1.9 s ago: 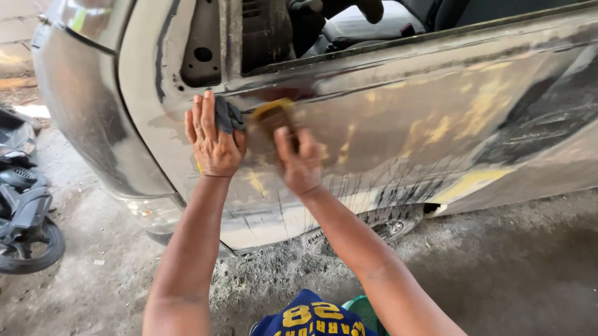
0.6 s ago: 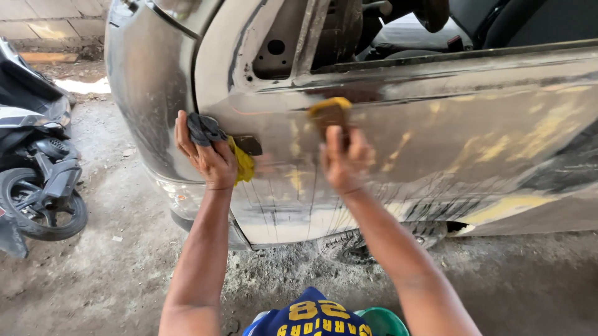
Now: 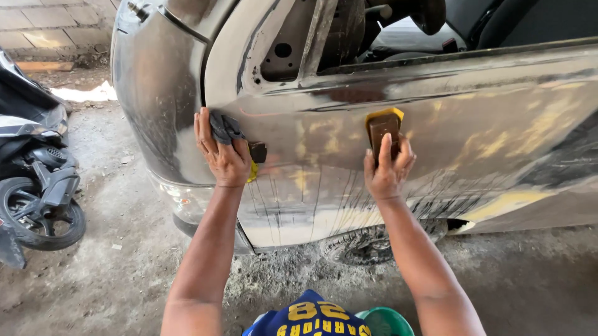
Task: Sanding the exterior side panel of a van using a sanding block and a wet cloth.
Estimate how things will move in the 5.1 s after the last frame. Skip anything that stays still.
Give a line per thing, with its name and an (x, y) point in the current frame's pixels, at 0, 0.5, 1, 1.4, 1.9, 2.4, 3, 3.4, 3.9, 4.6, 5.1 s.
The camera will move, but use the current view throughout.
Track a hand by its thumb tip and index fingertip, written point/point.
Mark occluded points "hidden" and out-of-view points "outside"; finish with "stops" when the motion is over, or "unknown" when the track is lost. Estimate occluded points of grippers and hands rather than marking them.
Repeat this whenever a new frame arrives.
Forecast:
brown sanding block with sandpaper: (385, 138) (319, 133) (339, 126) (443, 118) (391, 131) (382, 144) (415, 142) (534, 133) (514, 146) (462, 218) (399, 282)
gray and yellow wet cloth: (230, 137) (228, 140) (243, 136) (267, 139) (294, 140) (327, 140) (368, 139) (433, 130) (388, 168) (479, 191) (398, 261)
left hand: (233, 133)/(218, 115) (231, 137)/(213, 116) (248, 137)/(232, 116) (275, 141)/(267, 121) (305, 141)/(299, 121) (338, 142)/(337, 123) (382, 143)/(386, 123) (458, 127)/(466, 111) (409, 178)/(427, 165) (486, 203)/(490, 190) (408, 259)/(404, 259)
right hand: (369, 152)/(387, 134) (320, 143)/(320, 132) (321, 147)/(338, 126) (405, 133)/(435, 116) (375, 148)/(395, 133) (378, 157)/(398, 143) (406, 156)/(433, 138) (516, 133)/(562, 123) (494, 147)/(538, 138) (484, 214)/(480, 198) (409, 278)/(407, 267)

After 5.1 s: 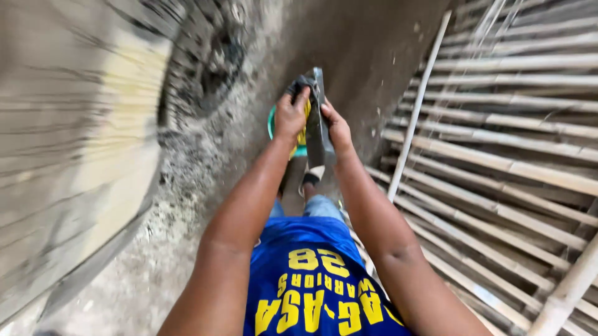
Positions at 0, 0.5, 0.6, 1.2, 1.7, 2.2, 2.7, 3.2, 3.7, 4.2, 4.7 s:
brown sanding block with sandpaper: (316, 119) (313, 141) (313, 144) (311, 146) (309, 142) (294, 151) (297, 151) (308, 154) (324, 163) (323, 129) outside
gray and yellow wet cloth: (299, 101) (305, 127) (304, 130) (302, 133) (300, 133) (289, 149) (297, 148) (301, 146) (318, 154) (319, 137) (292, 100)
left hand: (307, 91)/(304, 90) (307, 122)/(309, 119) (307, 127)/(309, 125) (305, 128)/(302, 125) (303, 128)/(299, 128) (296, 137)/(295, 141) (309, 135)/(307, 137) (307, 134)/(301, 128) (323, 146)/(317, 148) (327, 140)/(316, 125) unknown
right hand: (323, 108)/(315, 93) (317, 134)/(315, 124) (317, 137)/(317, 129) (314, 134)/(318, 128) (317, 125)/(321, 123) (302, 141)/(300, 143) (303, 141)/(298, 144) (308, 141)/(303, 145) (325, 152)/(320, 153) (324, 129)/(320, 122) outside

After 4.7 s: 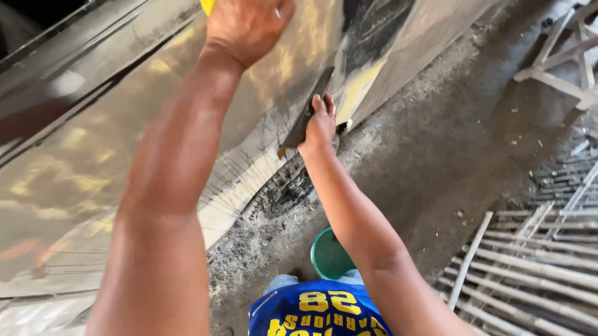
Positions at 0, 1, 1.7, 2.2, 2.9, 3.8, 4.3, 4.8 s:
brown sanding block with sandpaper: (306, 114) (311, 97) (229, 140) (230, 150) (216, 141) (304, 91) (333, 52) (279, 97)
gray and yellow wet cloth: (316, 195) (257, 83) (115, 101) (147, 146) (153, 164) (171, 177) (167, 174) (167, 179)
right hand: (318, 100)/(322, 94) (316, 82)/(331, 86) (242, 145)/(232, 135) (232, 157)/(239, 138) (226, 150)/(224, 133) (285, 111)/(303, 91) (316, 75)/(335, 56) (274, 115)/(277, 104)

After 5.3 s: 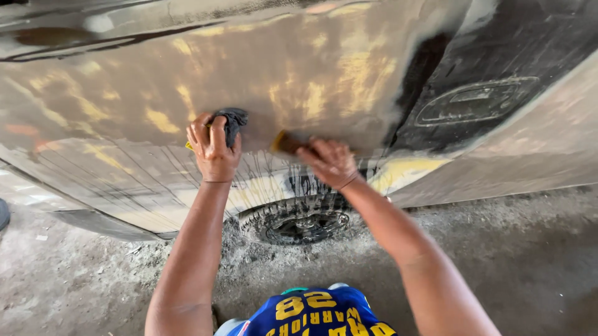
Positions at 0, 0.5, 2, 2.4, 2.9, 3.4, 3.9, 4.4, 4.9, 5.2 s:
brown sanding block with sandpaper: (306, 148) (338, 148) (396, 66) (369, 130) (327, 150) (318, 93) (401, 37) (362, 79) (364, 145) (420, 41)
gray and yellow wet cloth: (224, 125) (225, 124) (251, 114) (248, 111) stops
left hand: (235, 134)/(224, 119) (236, 131)/(222, 117) (261, 122)/(256, 107) (257, 120)/(252, 104) (256, 119)/(252, 102) (254, 119)/(250, 102) (256, 118)/(250, 102) (250, 119)/(249, 103) (253, 116)/(251, 103) (256, 120)/(251, 103)
right hand: (312, 153)/(301, 144) (347, 147)/(334, 143) (371, 91)/(399, 74) (352, 138)/(375, 127) (319, 153)/(331, 141) (310, 115)/(321, 97) (374, 63)/(403, 38) (347, 97)/(368, 83) (350, 145)/(374, 136) (393, 63)/(430, 41)

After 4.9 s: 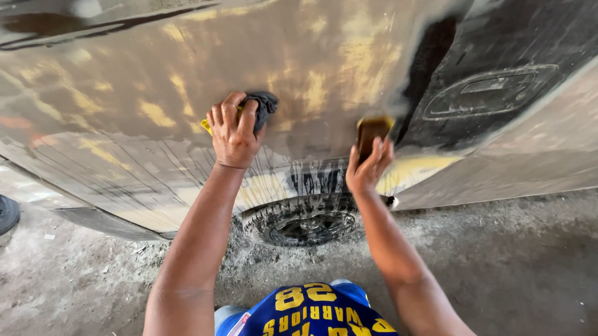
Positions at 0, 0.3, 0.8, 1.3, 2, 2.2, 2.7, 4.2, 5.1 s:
brown sanding block with sandpaper: (372, 142) (430, 28) (408, 34) (365, 138) (324, 135) (337, 61) (305, 101) (344, 127) (266, 165)
gray and yellow wet cloth: (250, 109) (250, 109) (250, 109) (249, 109) (246, 108) (237, 111) (190, 126) (133, 63) (183, 76)
left hand: (257, 115)/(254, 101) (260, 119)/(255, 101) (259, 115)/(254, 100) (257, 116)/(253, 101) (253, 119)/(249, 100) (247, 120)/(242, 104) (205, 130)/(187, 118) (166, 78)/(163, 58) (199, 101)/(212, 86)
right hand: (357, 142)/(383, 132) (402, 54)/(440, 29) (380, 58)/(417, 35) (349, 141)/(371, 128) (324, 144)/(315, 134) (324, 89)/(328, 67) (312, 115)/(291, 108) (350, 113)/(383, 118) (280, 152)/(303, 164)

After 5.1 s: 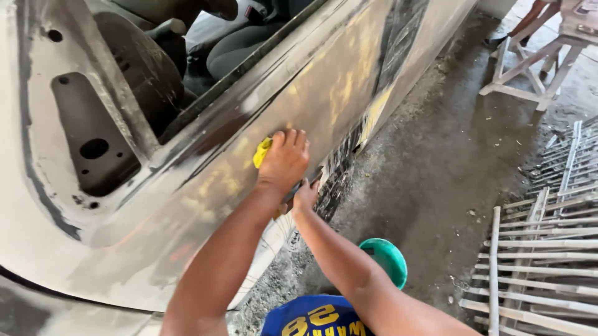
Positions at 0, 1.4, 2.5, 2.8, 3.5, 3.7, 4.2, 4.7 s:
brown sanding block with sandpaper: (301, 189) hidden (333, 157) (330, 140) (326, 127) (327, 91) (334, 132) (326, 153)
gray and yellow wet cloth: (269, 151) (287, 172) (256, 191) stops
left hand: (300, 155)/(299, 141) (306, 177)/(308, 164) (289, 183)/(286, 175) (286, 182)/(283, 172) stops
right hand: (307, 171)/(322, 168) (289, 197)/(301, 193) (322, 156)/(339, 149) (328, 131)/(343, 123) (326, 117)/(346, 109) (322, 90)/(348, 74) (334, 121)/(351, 113) (324, 144)/(341, 137)

